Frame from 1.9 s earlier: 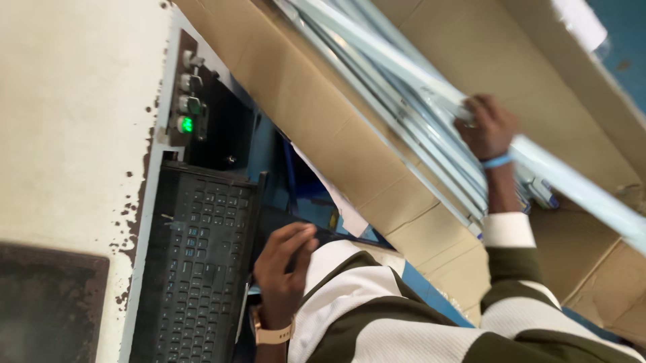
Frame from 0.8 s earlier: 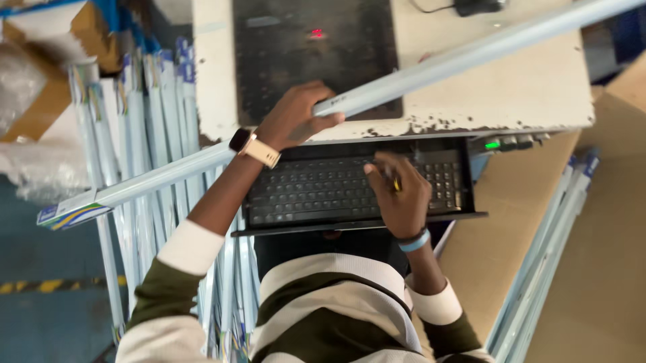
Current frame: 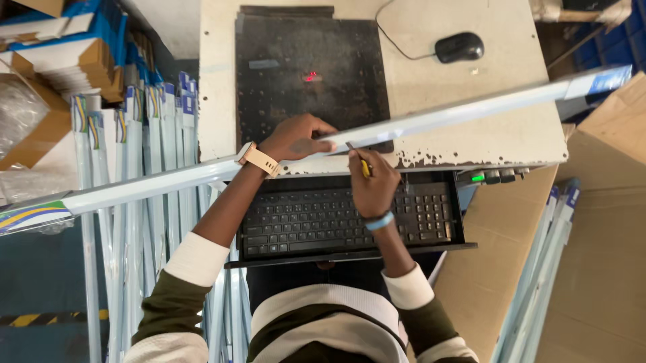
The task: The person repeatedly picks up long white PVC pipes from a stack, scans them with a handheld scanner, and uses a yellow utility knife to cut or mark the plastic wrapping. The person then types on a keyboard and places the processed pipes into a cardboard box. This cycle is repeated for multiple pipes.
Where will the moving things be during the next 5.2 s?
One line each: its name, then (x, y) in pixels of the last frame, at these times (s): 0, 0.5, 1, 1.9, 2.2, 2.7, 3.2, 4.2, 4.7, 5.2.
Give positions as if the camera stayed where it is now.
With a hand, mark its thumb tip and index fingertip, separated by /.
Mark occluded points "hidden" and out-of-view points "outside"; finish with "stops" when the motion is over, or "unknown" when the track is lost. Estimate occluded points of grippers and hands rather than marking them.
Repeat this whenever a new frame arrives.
yellow utility knife: (363, 165) (348, 163) (341, 163) (380, 160) (374, 157) (370, 160) (375, 163) (350, 142) (350, 143) (372, 140)
right hand: (352, 154)/(354, 151) (339, 151)/(344, 155) (333, 150)/(338, 155) (370, 146)/(372, 151) (365, 143)/(370, 147) (359, 145)/(366, 154) (364, 152)/(371, 157) (348, 148)/(344, 142) (350, 150)/(346, 142) (372, 144)/(371, 138)

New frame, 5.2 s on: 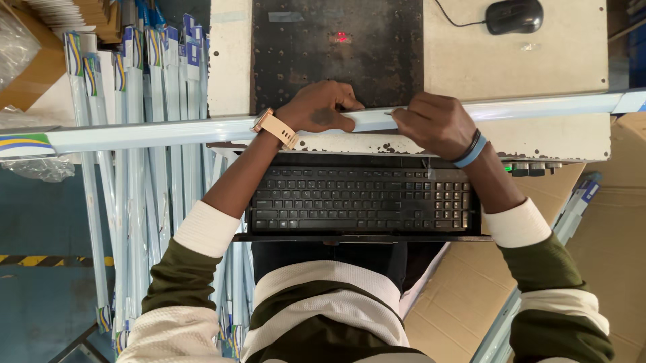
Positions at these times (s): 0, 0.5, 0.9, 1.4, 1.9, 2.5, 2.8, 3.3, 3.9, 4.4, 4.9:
yellow utility knife: (401, 117) (407, 118) (382, 129) (377, 129) (407, 127) (435, 104) (425, 102) (426, 101) (422, 102) (425, 97) (422, 94)
left hand: (351, 129)/(364, 111) (349, 128)/(360, 111) (349, 130)/(360, 113) (349, 131)/(361, 114) (350, 129)/(361, 112) (372, 129)/(373, 107) (374, 119)/(374, 114) (375, 111)/(372, 108) (362, 111)/(370, 108) (373, 103)/(372, 100) (369, 124)/(370, 115)
right hand: (399, 121)/(399, 115) (403, 124)/(403, 117) (377, 133)/(377, 127) (375, 134)/(376, 129) (401, 129)/(402, 124) (423, 88)/(427, 88) (413, 91)/(419, 90) (414, 89)/(420, 89) (410, 89)/(417, 90) (414, 84)/(420, 83) (410, 79)/(413, 78)

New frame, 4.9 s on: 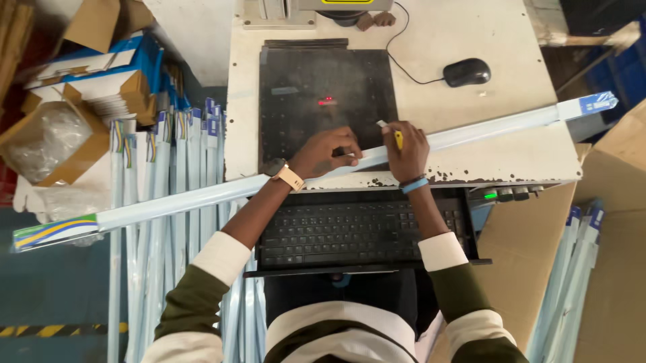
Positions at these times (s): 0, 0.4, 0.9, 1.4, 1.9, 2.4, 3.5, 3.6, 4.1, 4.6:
long white plastic-wrapped tube: (335, 163) (339, 169) (339, 170) (340, 170) (333, 176) (321, 117) (316, 103) stops
yellow utility knife: (397, 137) (401, 135) (402, 135) (401, 136) (398, 135) (398, 88) (427, 148) stops
left hand: (358, 166)/(358, 159) (359, 163)/(361, 160) (359, 161)/(361, 161) (361, 166)/(357, 164) (321, 130)/(330, 112) (327, 132)/(330, 104) (333, 116)/(325, 94) stops
right hand: (388, 127)/(390, 126) (396, 128)/(396, 129) (397, 126)/(398, 130) (394, 128)/(395, 132) (393, 129)/(394, 131) (394, 87)/(391, 89) (348, 114)/(355, 93) (347, 114)/(355, 93) (364, 141)/(372, 125) (382, 256)/(392, 248)

